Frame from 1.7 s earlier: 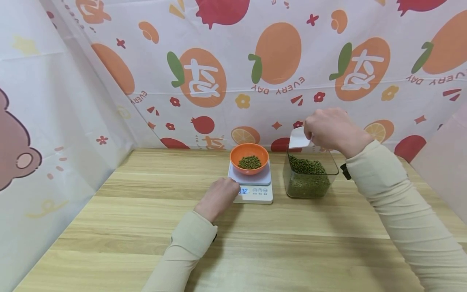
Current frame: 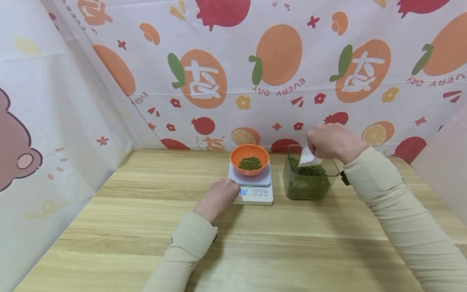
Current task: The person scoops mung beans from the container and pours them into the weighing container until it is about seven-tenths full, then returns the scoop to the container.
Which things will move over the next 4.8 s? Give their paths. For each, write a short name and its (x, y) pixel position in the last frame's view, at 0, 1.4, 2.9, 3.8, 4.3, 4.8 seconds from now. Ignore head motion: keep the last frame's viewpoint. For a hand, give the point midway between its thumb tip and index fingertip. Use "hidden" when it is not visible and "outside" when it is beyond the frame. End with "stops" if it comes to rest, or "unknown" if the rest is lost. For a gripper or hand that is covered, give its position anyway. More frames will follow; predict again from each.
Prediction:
white plastic scoop: (309, 158) (314, 169) (312, 172) (306, 172) (305, 172) (302, 173)
right hand: (309, 152) (310, 163) (304, 163) (301, 168) (299, 171) (296, 171)

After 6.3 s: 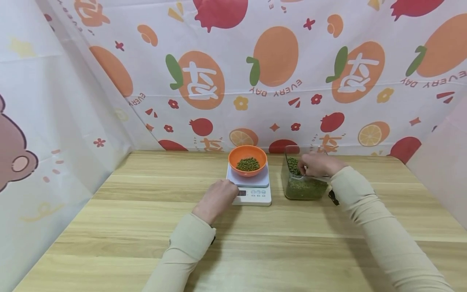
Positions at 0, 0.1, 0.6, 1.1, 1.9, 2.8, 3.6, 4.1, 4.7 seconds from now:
white plastic scoop: (298, 173) (298, 173) (298, 171) (297, 171) (297, 170) (297, 167) (300, 164) stops

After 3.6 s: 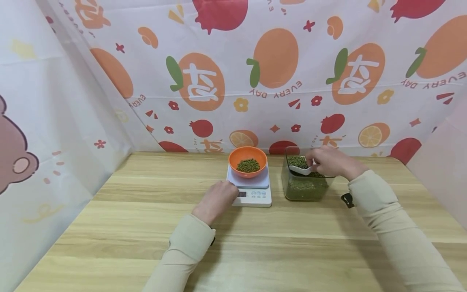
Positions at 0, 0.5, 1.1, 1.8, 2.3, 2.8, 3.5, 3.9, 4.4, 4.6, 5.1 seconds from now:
white plastic scoop: (300, 165) (300, 165) (301, 164) (303, 162) (303, 161) (304, 159) (306, 156) (310, 153) stops
right hand: (301, 169) (300, 170) (303, 169) (305, 169) (306, 168) (307, 169) (310, 168) (313, 167) (313, 167) stops

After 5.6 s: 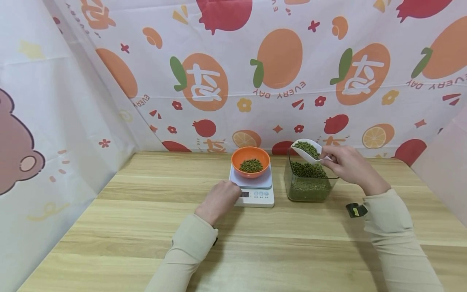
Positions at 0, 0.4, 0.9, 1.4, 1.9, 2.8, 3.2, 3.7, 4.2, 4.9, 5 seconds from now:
white plastic scoop: (307, 150) (303, 148) (296, 147) (288, 147) (281, 148) (273, 148) (270, 150) (268, 154) stops
right hand: (310, 163) (306, 160) (301, 158) (292, 158) (284, 157) (275, 156) (271, 157) (267, 159) stops

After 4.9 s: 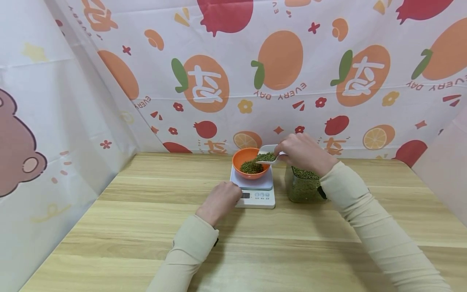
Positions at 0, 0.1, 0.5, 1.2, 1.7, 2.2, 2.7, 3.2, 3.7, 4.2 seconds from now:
white plastic scoop: (268, 155) (268, 155) (268, 152) (267, 150) (265, 149) (264, 148) (265, 149) (266, 148) (270, 141) (277, 136)
right hand: (265, 160) (266, 159) (266, 157) (265, 153) (264, 150) (262, 149) (263, 149) (266, 149) (270, 144) (277, 141)

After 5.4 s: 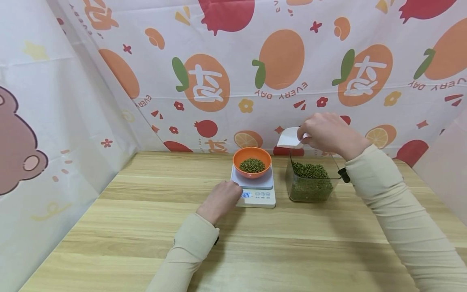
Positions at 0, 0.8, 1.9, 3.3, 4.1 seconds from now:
white plastic scoop: (290, 139) (297, 145) hidden (311, 169) (313, 176)

